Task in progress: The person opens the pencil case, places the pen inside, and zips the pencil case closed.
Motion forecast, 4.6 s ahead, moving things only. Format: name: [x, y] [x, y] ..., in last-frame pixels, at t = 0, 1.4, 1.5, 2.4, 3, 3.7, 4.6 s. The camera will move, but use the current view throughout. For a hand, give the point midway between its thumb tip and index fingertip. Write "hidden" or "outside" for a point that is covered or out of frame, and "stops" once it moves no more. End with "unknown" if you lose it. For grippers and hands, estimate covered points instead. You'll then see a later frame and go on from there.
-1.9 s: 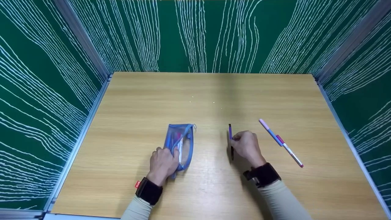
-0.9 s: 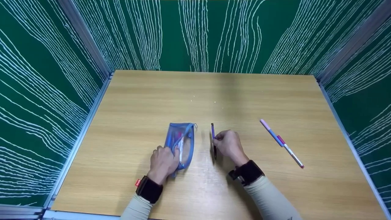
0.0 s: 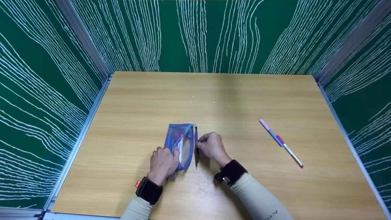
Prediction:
dark blue and black pen: [197, 144] [192, 149] [190, 149] [183, 150] stops
right hand: [204, 143] [201, 150] [199, 150] [195, 148] [214, 142] [240, 136] [276, 132]

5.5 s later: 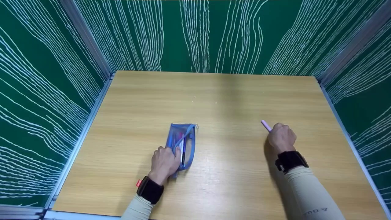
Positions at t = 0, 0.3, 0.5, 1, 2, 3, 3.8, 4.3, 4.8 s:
light blue pen with pale pink cap: [273, 134] [273, 134] [272, 135] [268, 134] [230, 141] [202, 147] [188, 148] [183, 147] [181, 145]
right hand: [283, 133] [284, 134] [283, 134] [278, 132] [238, 138] [210, 146] [197, 146] [192, 145] [188, 147]

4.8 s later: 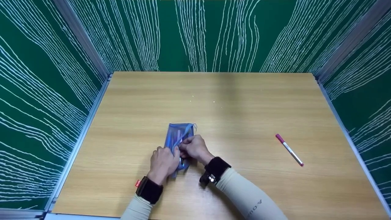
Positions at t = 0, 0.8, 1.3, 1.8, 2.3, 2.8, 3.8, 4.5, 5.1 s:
right hand: [187, 146] [186, 147] [192, 144] [211, 138] [232, 136] [249, 134] [280, 133] [296, 142] [296, 144]

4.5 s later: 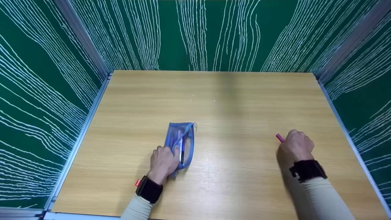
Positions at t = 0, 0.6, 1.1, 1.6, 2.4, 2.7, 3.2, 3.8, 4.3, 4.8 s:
white pen with magenta cap: [290, 150] [288, 150] [276, 148] [262, 145] [242, 142] [234, 143] [224, 144] [211, 144] [201, 147] [192, 148]
right hand: [296, 142] [296, 144] [281, 140] [267, 140] [248, 138] [241, 138] [231, 139] [218, 140] [207, 143] [198, 144]

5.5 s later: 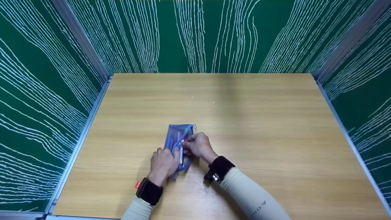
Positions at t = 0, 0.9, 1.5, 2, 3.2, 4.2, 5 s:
blue mesh pencil case: [180, 148] [182, 149] [189, 150] stops
left hand: [181, 151] [186, 153] [198, 156] [196, 149] [206, 123] [210, 126] [211, 127]
right hand: [191, 143] [201, 140] [213, 136] [219, 138] [222, 145] [220, 144] [217, 125]

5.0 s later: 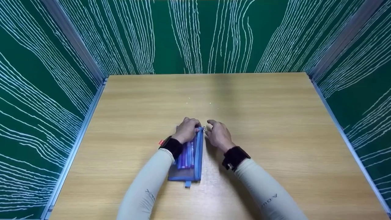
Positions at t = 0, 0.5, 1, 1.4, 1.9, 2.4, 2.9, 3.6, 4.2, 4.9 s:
right hand: [215, 125] [212, 128] [214, 130] [214, 131] [214, 132] [212, 133] [212, 133] [213, 138] [212, 142] [211, 147]

